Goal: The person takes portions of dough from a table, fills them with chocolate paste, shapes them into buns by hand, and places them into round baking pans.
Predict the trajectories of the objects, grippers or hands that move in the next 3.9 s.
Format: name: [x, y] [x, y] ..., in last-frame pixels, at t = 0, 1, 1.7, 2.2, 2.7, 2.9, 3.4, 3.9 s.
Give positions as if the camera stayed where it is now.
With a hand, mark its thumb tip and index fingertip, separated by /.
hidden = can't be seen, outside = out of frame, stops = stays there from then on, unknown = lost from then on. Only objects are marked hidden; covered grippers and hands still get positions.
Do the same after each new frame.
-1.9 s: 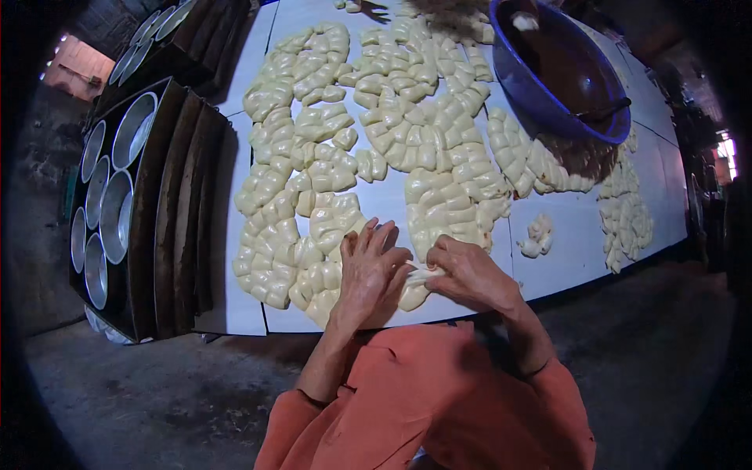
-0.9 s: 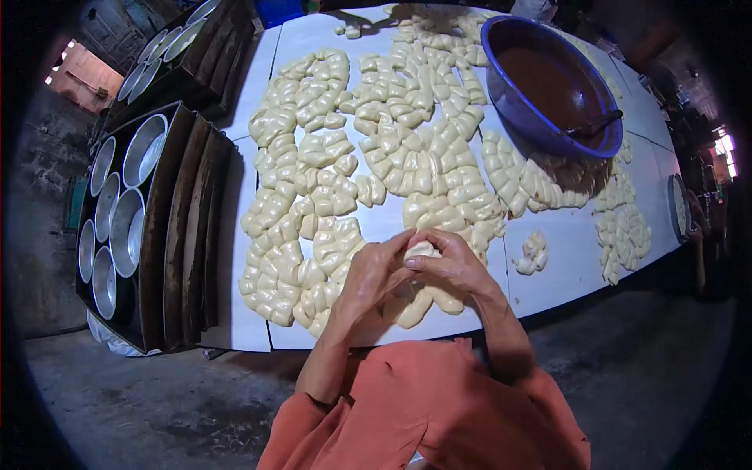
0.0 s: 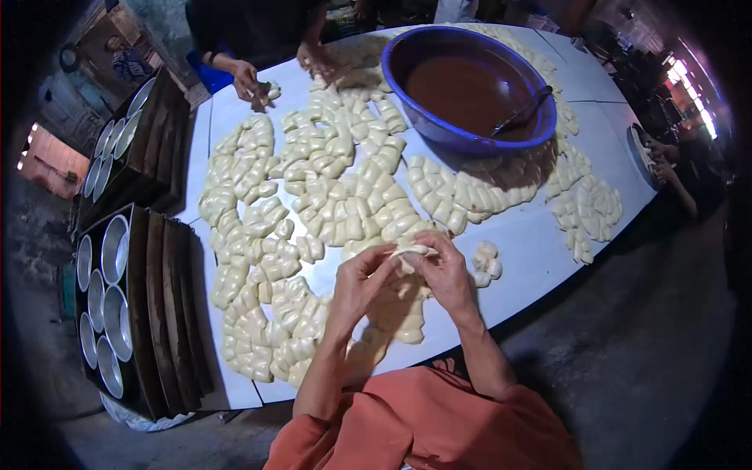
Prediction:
pale dough piece: [410, 253] [470, 129] [443, 173] [412, 197] [423, 216] [438, 210] [462, 245] [463, 269]
left hand: [394, 256]/[392, 240] [420, 224]/[419, 217] [419, 186]/[439, 183] [403, 198]/[401, 191] [421, 204]/[422, 200] [433, 210]/[433, 201] [453, 229]/[456, 238] [462, 272]/[455, 258]
right hand: [409, 255]/[414, 245] [468, 134]/[467, 134] [446, 154]/[441, 150] [414, 210]/[415, 187] [427, 226]/[425, 206] [440, 212]/[440, 200] [469, 244]/[467, 230] [496, 249]/[488, 237]

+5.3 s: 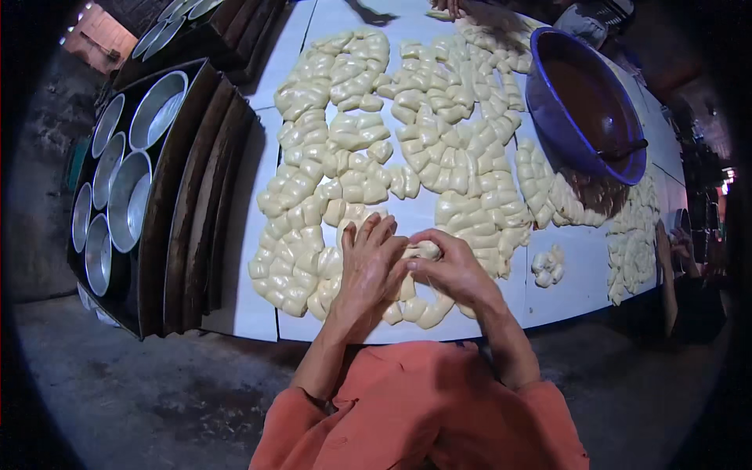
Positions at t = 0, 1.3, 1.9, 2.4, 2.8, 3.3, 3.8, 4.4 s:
pale dough piece: [424, 250] [603, 205] [583, 146] [584, 164] [544, 187] [541, 208] [548, 216] [549, 237]
left hand: [409, 261]/[405, 239] [610, 217]/[597, 177] [563, 199]/[557, 187] [568, 163]/[577, 171] [534, 182]/[532, 180] [544, 181]/[538, 181] [542, 207]/[546, 201] [545, 215]/[542, 216]
right hand: [415, 255]/[413, 239] [595, 212]/[592, 197] [583, 140]/[580, 139] [594, 144]/[589, 142] [541, 208]/[552, 173] [542, 199]/[538, 192] [549, 211]/[560, 204] [559, 238]/[557, 224]

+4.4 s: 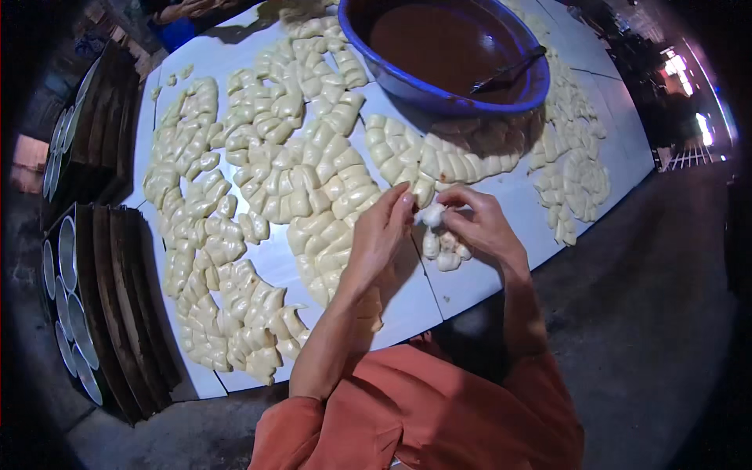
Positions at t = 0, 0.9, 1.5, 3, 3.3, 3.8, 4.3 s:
cluster of small filled buns: [445, 247] [453, 241] [288, 236] [86, 334] stops
pale dough piece: hidden hidden hidden [339, 329] [336, 328] [400, 285] [383, 255]
left hand: [411, 196]/[416, 193] [437, 248]/[441, 212] [302, 261]/[265, 202] [218, 345]/[197, 312] [327, 339]/[310, 301] [338, 337]/[327, 319] [369, 263]/[364, 252]
right hand: [445, 211]/[438, 195] [463, 244]/[474, 220] [300, 231]/[294, 202] [394, 314]/[409, 306] [345, 331]/[341, 315] [389, 278]/[388, 259] [380, 263]/[371, 245]

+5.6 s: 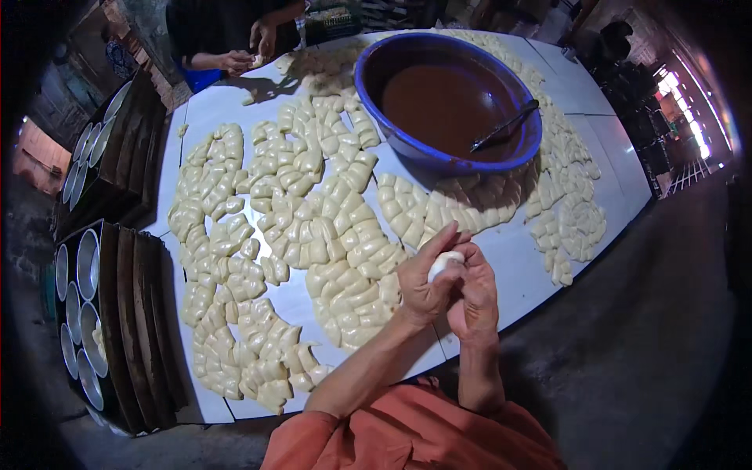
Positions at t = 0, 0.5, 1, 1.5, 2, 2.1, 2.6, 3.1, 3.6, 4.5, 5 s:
pale dough piece: [445, 266] [464, 143] [451, 142] [439, 176] [432, 231] [430, 235] [438, 248] [434, 261] [445, 287] stops
pale dough piece: hidden hidden hidden hidden hidden hidden hidden hidden hidden [321, 343] [365, 285]
left hand: [463, 268]/[445, 216] [419, 233]/[417, 219] [424, 224]/[425, 216] [412, 198]/[433, 193] [422, 233]/[423, 228] [425, 232]/[425, 228] [432, 242]/[435, 238] [436, 254]/[436, 250] [372, 293]/[367, 277] [316, 360]/[303, 333] [331, 357]/[308, 326]
right hand: [452, 262]/[455, 250] [460, 132]/[462, 136] [441, 130]/[444, 135] [439, 146]/[435, 149] [432, 245]/[436, 228] [434, 242]/[434, 231] [437, 260]/[440, 238] [441, 253]/[445, 250] [453, 282]/[458, 269] [320, 344]/[317, 325] [369, 287]/[364, 267]

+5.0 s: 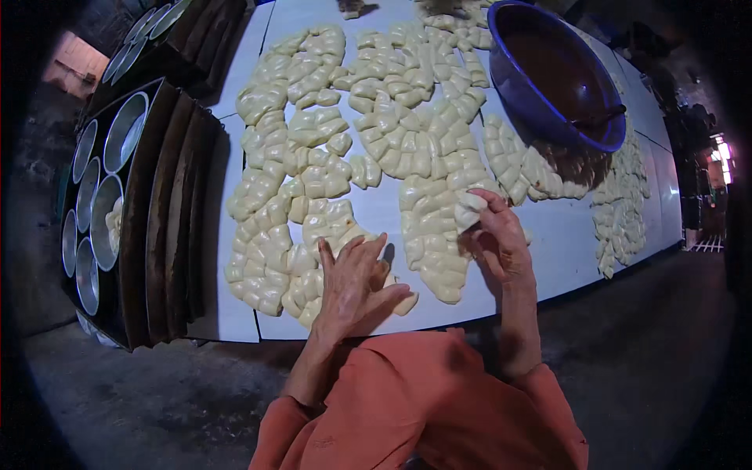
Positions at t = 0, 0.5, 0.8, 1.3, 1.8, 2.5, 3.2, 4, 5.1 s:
pale dough piece: [470, 210] [491, 213] [545, 194] [548, 123] [566, 145] [522, 192] [529, 201] [530, 255] [531, 248]
left hand: [404, 282]/[387, 242] [483, 219]/[471, 186] [559, 209]/[540, 155] [521, 181]/[514, 169] [544, 147]/[551, 153] [527, 171]/[524, 168] [537, 196]/[535, 194] [532, 268]/[529, 237] [409, 289]/[413, 272]
right hand: [477, 212]/[470, 192] [494, 218]/[498, 207] [564, 186]/[556, 175] [548, 117]/[546, 118] [576, 124]/[569, 125] [519, 186]/[519, 177] [532, 195]/[540, 193] [538, 251]/[538, 240] [422, 285]/[427, 275]

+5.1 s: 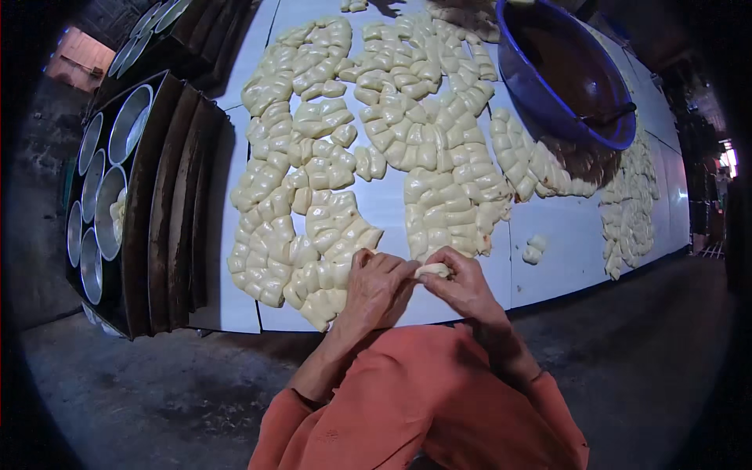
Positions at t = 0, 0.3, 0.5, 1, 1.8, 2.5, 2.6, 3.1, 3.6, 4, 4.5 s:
pale dough piece: [431, 271] [516, 233] [490, 223] [547, 204] [578, 105] [530, 170] [526, 173] [531, 197] [535, 204] [524, 244] [529, 250]
left hand: [411, 281]/[416, 264] [410, 280]/[413, 259] [449, 251]/[448, 233] [559, 212]/[545, 162] [537, 176]/[532, 169] [515, 164]/[513, 160] [517, 171]/[512, 165] [534, 177]/[528, 173] [543, 203]/[540, 199] [520, 215]/[514, 207] [515, 243]/[509, 227]
right hand: [424, 277]/[430, 268] [513, 234]/[511, 223] [483, 229]/[484, 198] [538, 200]/[539, 186] [574, 91]/[573, 98] [528, 186]/[542, 155] [522, 187]/[537, 160] [532, 201]/[533, 182] [540, 199]/[545, 194] [532, 242]/[528, 229] [546, 240]/[549, 225]

